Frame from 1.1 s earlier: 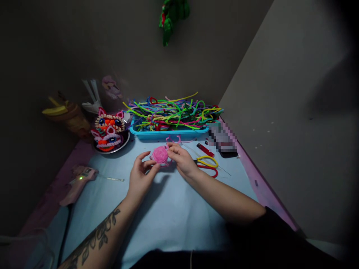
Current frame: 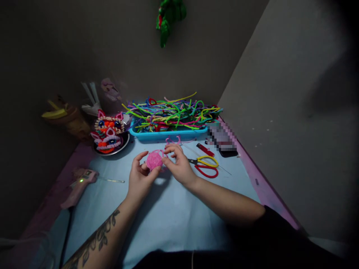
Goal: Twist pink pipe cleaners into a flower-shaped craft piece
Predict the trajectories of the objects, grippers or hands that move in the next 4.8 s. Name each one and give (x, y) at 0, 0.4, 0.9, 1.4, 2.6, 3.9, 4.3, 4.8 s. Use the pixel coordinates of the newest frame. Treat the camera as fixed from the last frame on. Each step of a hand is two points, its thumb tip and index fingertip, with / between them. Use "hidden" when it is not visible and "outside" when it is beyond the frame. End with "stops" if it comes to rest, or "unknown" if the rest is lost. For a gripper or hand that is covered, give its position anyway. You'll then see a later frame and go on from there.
right hand: (162, 159)/(164, 154) (162, 159)/(161, 160) (163, 156)/(161, 159) (163, 163)/(159, 164) (162, 158)/(165, 161) (162, 161)/(163, 165) (162, 160)/(163, 163) (162, 158)/(160, 158)

